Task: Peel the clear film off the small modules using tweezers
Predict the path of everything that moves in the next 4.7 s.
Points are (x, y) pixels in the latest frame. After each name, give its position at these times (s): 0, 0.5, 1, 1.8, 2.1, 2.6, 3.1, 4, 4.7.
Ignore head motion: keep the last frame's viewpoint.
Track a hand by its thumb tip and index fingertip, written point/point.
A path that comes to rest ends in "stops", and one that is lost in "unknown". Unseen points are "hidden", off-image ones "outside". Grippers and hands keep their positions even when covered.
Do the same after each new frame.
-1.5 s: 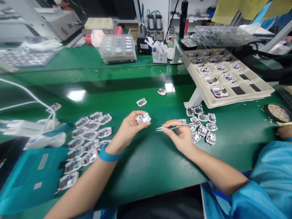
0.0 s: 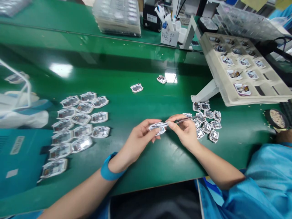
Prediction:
left hand: (163, 129)/(162, 123) (163, 130)/(162, 124) (164, 131)/(162, 124) (162, 125)/(160, 124) (159, 125)/(160, 123) (159, 126)/(163, 126) (161, 130)/(163, 125) (162, 132)/(164, 126) (161, 129)/(164, 125)
right hand: (168, 123)/(168, 122) (167, 123)/(167, 122) (167, 123)/(168, 122) (165, 124)/(166, 124) (166, 125)/(166, 125) (163, 127)/(164, 127) (165, 123)/(166, 124) stops

